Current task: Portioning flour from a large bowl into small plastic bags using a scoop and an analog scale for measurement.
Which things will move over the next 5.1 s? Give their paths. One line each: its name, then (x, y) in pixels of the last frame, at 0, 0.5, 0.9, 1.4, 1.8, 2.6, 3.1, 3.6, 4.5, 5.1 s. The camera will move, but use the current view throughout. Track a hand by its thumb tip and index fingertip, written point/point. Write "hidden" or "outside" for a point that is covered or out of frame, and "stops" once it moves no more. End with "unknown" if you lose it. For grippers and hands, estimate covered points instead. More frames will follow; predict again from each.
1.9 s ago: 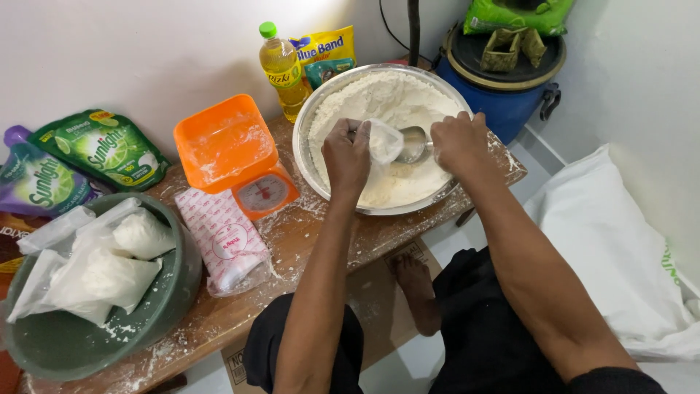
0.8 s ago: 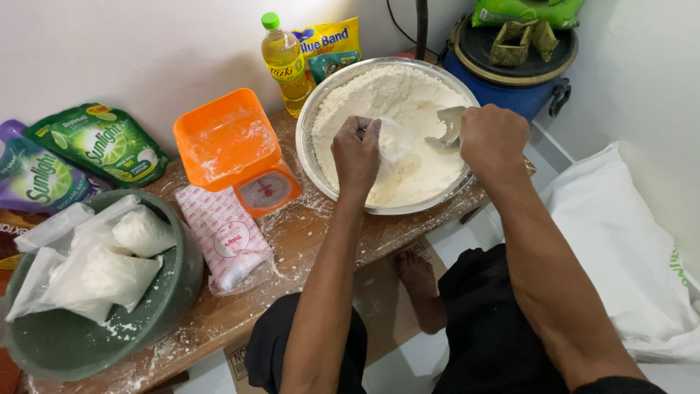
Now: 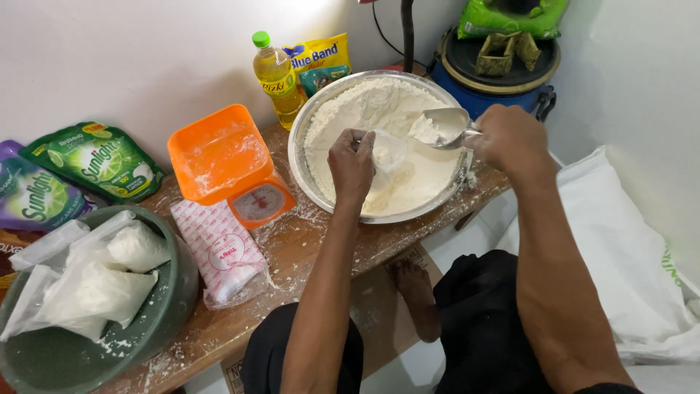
metal flour scoop: (448, 128) (429, 146) (414, 151) (415, 145) (440, 141) (411, 150) (405, 159) stops
small clear plastic bag of flour: (386, 156) (383, 165) (390, 165) (386, 164) (385, 159) (382, 162) (376, 164) (359, 151) (264, 139) (183, 138)
left hand: (371, 136)/(372, 141) (371, 134)/(373, 146) (378, 136)/(381, 145) (373, 137)/(375, 140) (368, 135)/(369, 137) (371, 137)/(372, 138) (359, 132)/(358, 135) (339, 141)/(342, 145) (226, 115)/(223, 108) (141, 125)/(136, 113)
right hand: (466, 143)/(477, 143) (452, 157)/(473, 171) (463, 160)/(453, 168) (462, 142)/(466, 163) (472, 145)/(469, 152) (405, 145)/(408, 144) (384, 139)/(388, 151) (368, 122)/(373, 137) (285, 106)/(305, 129) (199, 104)/(225, 126)

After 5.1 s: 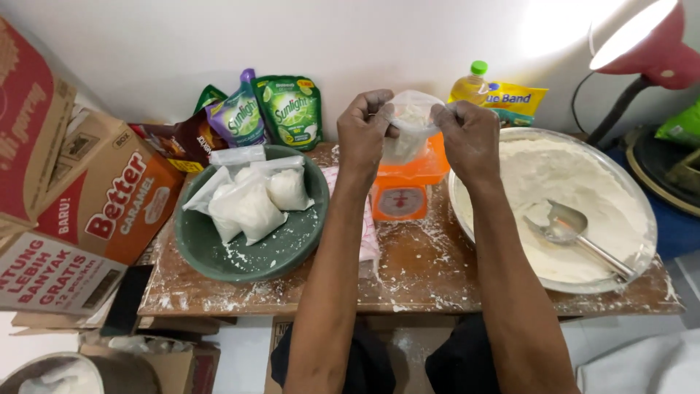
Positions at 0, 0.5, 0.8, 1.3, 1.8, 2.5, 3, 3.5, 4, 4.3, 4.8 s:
left hand: (389, 104)/(389, 92) (397, 115)/(399, 111) (404, 112)/(396, 106) (382, 127)/(379, 126) (367, 196)/(369, 191) (365, 229)/(364, 225) (369, 233)/(371, 231) (373, 210)/(377, 209) (374, 128)/(380, 143) (400, 115)/(381, 115) (398, 113)/(396, 119)
right hand: (437, 105)/(446, 131) (442, 121)/(445, 138) (441, 118)/(442, 139) (458, 124)/(452, 143) (462, 191)/(460, 205) (468, 225)/(465, 228) (471, 224)/(465, 230) (466, 211)/(459, 218) (452, 142)/(447, 151) (435, 109)/(437, 139) (431, 122)/(423, 137)

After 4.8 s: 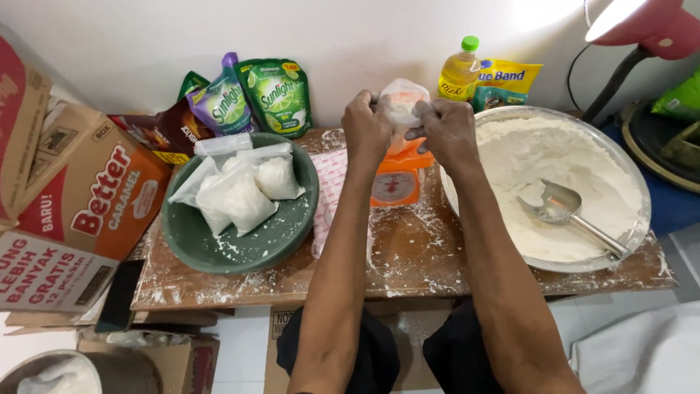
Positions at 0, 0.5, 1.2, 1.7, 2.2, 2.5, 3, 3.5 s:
metal flour scoop: (562, 206) (562, 206) (562, 206) (562, 206) (564, 207) (558, 204) (606, 198) (639, 206)
small clear plastic bag of flour: (401, 113) (420, 95) (504, 144) (531, 193) (538, 190) (534, 191) (538, 197) (550, 200)
left hand: (386, 96)/(385, 102) (399, 77)/(404, 88) (493, 117)/(475, 122) (546, 160)/(535, 167) (546, 161)/(543, 166) (538, 162)/(535, 167) (542, 169)/(541, 173) (555, 173)/(552, 186)
right hand: (420, 104)/(413, 121) (440, 86)/(436, 108) (543, 119)/(529, 138) (569, 166)/(560, 185) (582, 216)/(583, 221) (580, 220)/(577, 220) (620, 220)/(627, 224) (679, 231)/(673, 242)

